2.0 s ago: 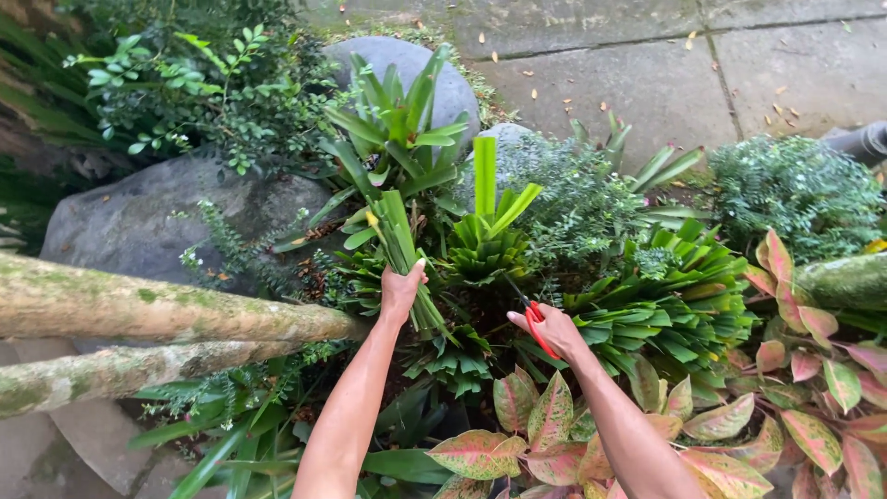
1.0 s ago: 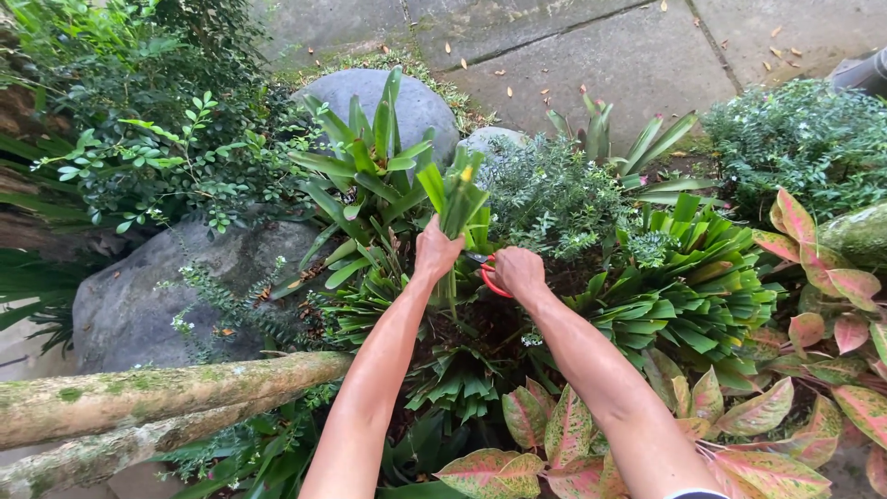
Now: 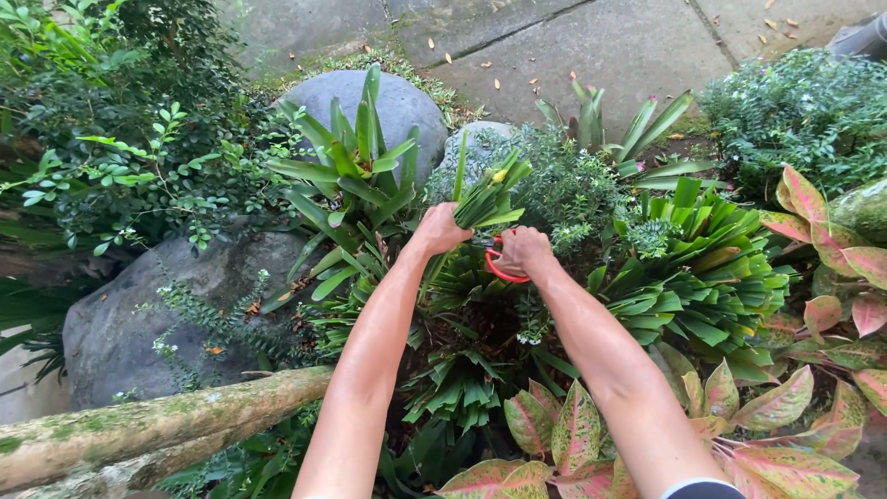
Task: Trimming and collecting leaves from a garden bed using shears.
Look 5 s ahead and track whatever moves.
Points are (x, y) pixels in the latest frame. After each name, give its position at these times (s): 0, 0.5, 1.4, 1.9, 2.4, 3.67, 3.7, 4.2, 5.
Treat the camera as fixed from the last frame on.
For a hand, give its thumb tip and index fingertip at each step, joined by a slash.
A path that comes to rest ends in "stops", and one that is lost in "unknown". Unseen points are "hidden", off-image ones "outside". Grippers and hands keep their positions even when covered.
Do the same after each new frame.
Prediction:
red-handled shears: (496, 252) (529, 287) outside outside outside hidden hidden outside outside
bunch of long green leaves: (478, 205) (423, 180) outside outside outside outside outside outside outside
left hand: (474, 237)/(474, 215) (440, 207)/(435, 196) outside outside outside outside outside outside outside
right hand: (489, 256)/(511, 241) (503, 289)/(529, 296) outside outside outside unknown

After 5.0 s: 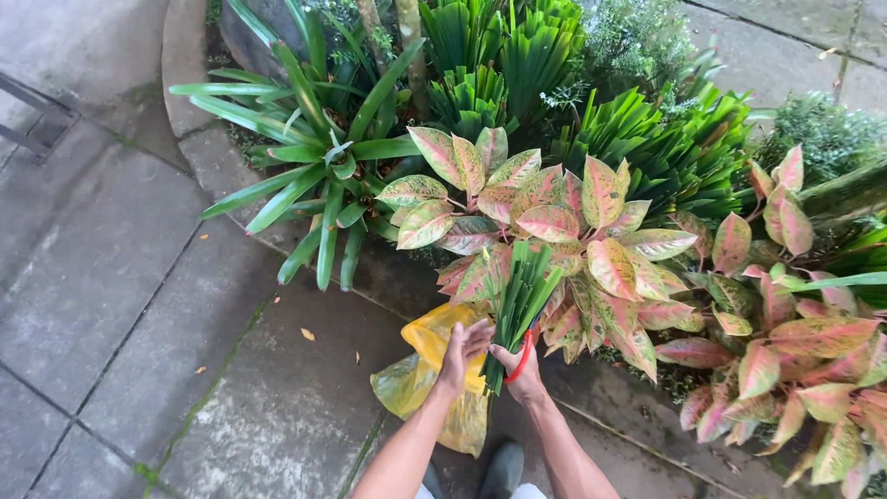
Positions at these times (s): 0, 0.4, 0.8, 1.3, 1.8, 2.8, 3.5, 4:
red-handled shears: (525, 347) (523, 359) (539, 389) (569, 460) outside (721, 469) outside outside
bunch of long green leaves: (517, 312) (519, 324) (534, 354) (562, 400) (718, 421) (738, 458) outside outside
yellow plastic bag: (432, 377) (447, 363) (450, 360) (465, 402) (471, 484) outside outside outside
left hand: (459, 324)/(488, 321) (438, 327)/(432, 331) (431, 339)/(427, 334) (414, 403)/(419, 394) (479, 480)/(521, 409) outside outside outside
right hand: (491, 346)/(499, 318) (498, 356)/(508, 332) (509, 386)/(519, 369) (520, 457)/(538, 412) (583, 477)/(631, 436) (708, 493)/(726, 484) outside outside

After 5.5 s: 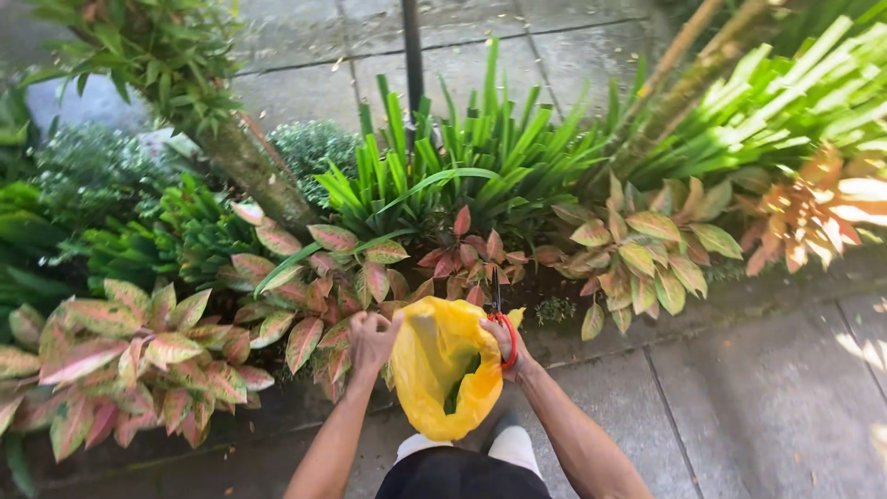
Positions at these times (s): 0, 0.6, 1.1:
red-handled shears: (502, 322) (513, 255) (456, 277)
bunch of long green leaves: (462, 381) (484, 312) (461, 326)
yellow plastic bag: (445, 367) (487, 322) (456, 325)
left hand: (398, 314)/(380, 320) (444, 356)/(416, 355) (430, 348)/(400, 367)
right hand: (481, 319)/(464, 324) (502, 263)/(496, 271) (449, 283)/(458, 282)

